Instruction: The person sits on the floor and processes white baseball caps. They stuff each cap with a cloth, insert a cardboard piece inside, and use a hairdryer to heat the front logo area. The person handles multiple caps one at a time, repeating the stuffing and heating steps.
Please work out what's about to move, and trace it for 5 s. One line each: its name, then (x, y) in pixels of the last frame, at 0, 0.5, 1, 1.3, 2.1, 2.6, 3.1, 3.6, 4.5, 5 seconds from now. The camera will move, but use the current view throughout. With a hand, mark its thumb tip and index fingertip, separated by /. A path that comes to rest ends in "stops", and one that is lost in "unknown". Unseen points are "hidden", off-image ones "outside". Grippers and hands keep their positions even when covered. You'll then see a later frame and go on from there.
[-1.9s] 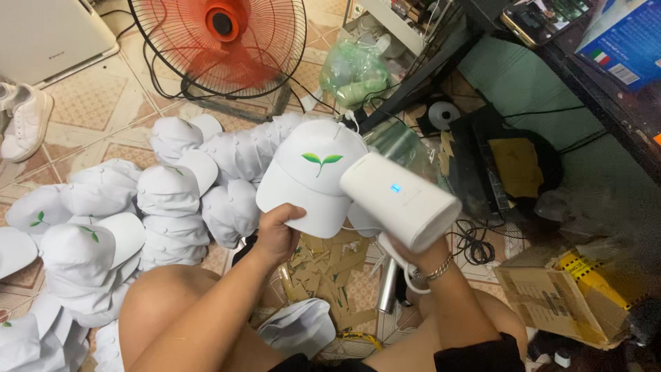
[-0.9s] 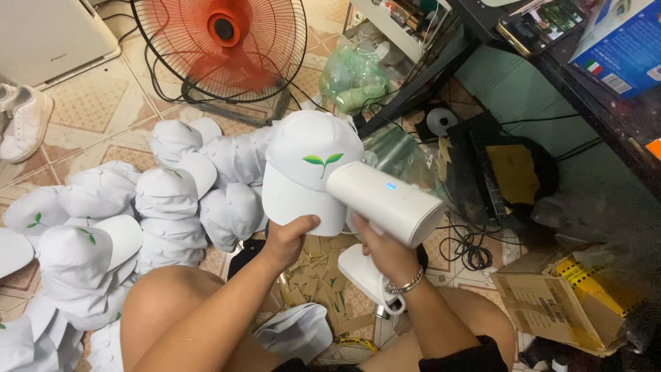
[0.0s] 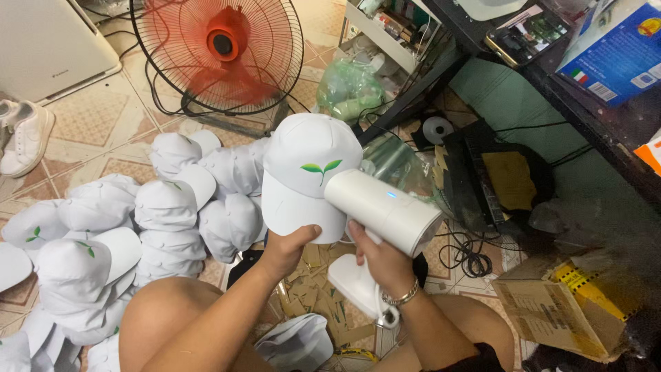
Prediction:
white baseball cap with green sprout logo: (309, 177) (309, 167) (282, 165) (289, 158) (304, 156) (336, 176) (306, 278) (306, 302) (301, 292) (299, 270)
white handheld steamer (hairdryer): (381, 217) (414, 181) (338, 236) (324, 250) (336, 265) stops
silver spray can: (386, 317) (386, 317) (386, 317) (386, 317) (431, 210) outside hidden hidden hidden outside
green and brown plush cloth: hidden hidden hidden hidden hidden hidden hidden hidden (251, 294) (256, 269)
left hand: (314, 229)/(317, 202) (303, 219)/(307, 213) (265, 191)/(268, 163) (271, 185)/(274, 157) (288, 183)/(292, 156) (313, 210)/(319, 173) (289, 342)/(299, 288) outside/(301, 326) (323, 366)/(326, 352) (312, 340)/(315, 325)
right hand: (357, 218)/(359, 222) (384, 190)/(387, 201) (335, 260)/(350, 244) (326, 269)/(332, 260) (393, 249)/(429, 231) (491, 315)/(507, 241) (390, 336)/(411, 290) outside/(403, 327) (358, 349)/(374, 299) (339, 332)/(347, 285)

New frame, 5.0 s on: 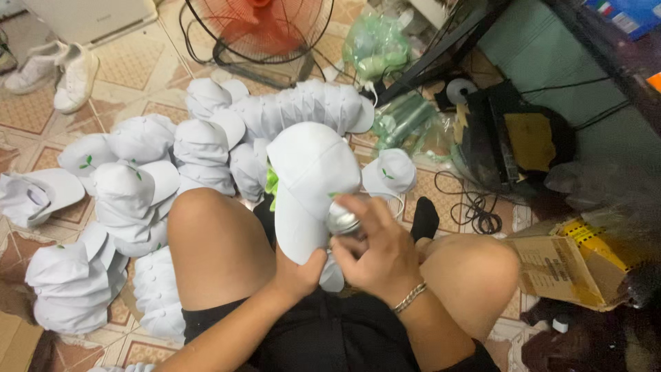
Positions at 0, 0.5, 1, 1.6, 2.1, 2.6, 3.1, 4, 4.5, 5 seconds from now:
white baseball cap with green sprout logo: (310, 188) (278, 134) (311, 157) (332, 245) (331, 298) (416, 221) (346, 152) (270, 141) (275, 140) (325, 152)
silver spray can: (346, 223) (400, 239) (379, 245) (390, 244) (399, 242) stops
green and brown plush cloth: (272, 183) hidden hidden (295, 254) (299, 298) (256, 230) (296, 210) (316, 146) stops
brown cardboard strip: hidden hidden hidden hidden hidden hidden hidden (354, 162) (347, 156) (412, 144)
left hand: (318, 248)/(321, 236) (281, 162)/(281, 156) (305, 169)/(306, 164) (361, 306)/(340, 243) (338, 351)/(333, 292) (257, 244)/(232, 218) (325, 195)/(328, 195) (273, 170)/(280, 177) (277, 169)/(284, 176) (315, 183)/(321, 194)
right hand: (341, 232)/(350, 189) (405, 219)/(442, 210) (388, 201)/(408, 197) (385, 241)/(373, 238) (383, 280)/(369, 274) (464, 230)/(462, 222) (352, 196)/(354, 184) (349, 172)/(351, 168) (337, 163)/(340, 162) (430, 107)/(423, 107)

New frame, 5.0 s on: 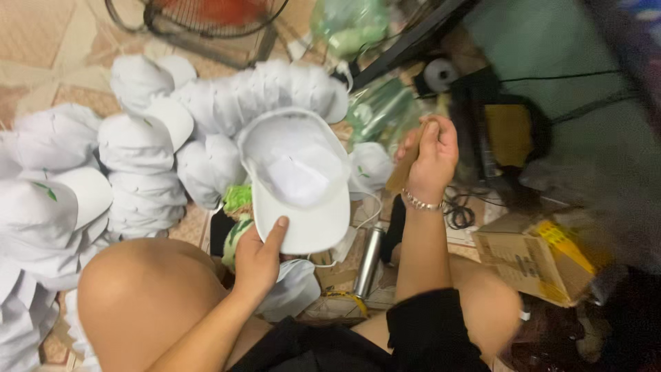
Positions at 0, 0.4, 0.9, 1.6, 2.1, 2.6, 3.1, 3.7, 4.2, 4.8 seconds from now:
white baseball cap with green sprout logo: (295, 178) (354, 303) (348, 350) (348, 350) (348, 350) (348, 350) (330, 332) (342, 314) (338, 326) (341, 322)
brown cardboard strip: (404, 167) (438, 350) outside outside (338, 369) (349, 331) (331, 306) (332, 317) (339, 343) (344, 329)
left hand: (283, 221)/(291, 229) (318, 359)/(324, 357) outside outside outside/(336, 362) (323, 353)/(332, 328) (299, 344)/(295, 338) (316, 339)/(317, 339) (316, 322)/(272, 287) (316, 325)/(291, 297)
right hand: (431, 126)/(422, 124) (449, 341)/(457, 302) outside/(335, 364) outside/(335, 357) (353, 360)/(341, 342) (372, 336)/(368, 316) (350, 307)/(341, 293) (352, 312)/(345, 302) (357, 340)/(345, 329) (383, 299)/(394, 278)

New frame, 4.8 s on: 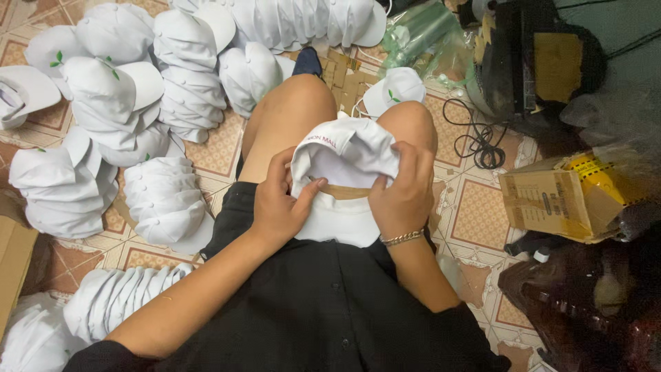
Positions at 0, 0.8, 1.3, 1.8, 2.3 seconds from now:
white baseball cap with green sprout logo: (343, 180) (339, 195) (344, 188) (350, 194) (313, 221)
left hand: (320, 178)/(300, 150) (294, 187)/(319, 168) (349, 220)/(339, 180) (362, 208)/(363, 188) (298, 213)/(314, 208)
right hand: (385, 176)/(396, 150) (386, 211)/(364, 197) (369, 204)/(381, 186) (379, 200)/(405, 175) (322, 290)/(331, 255)

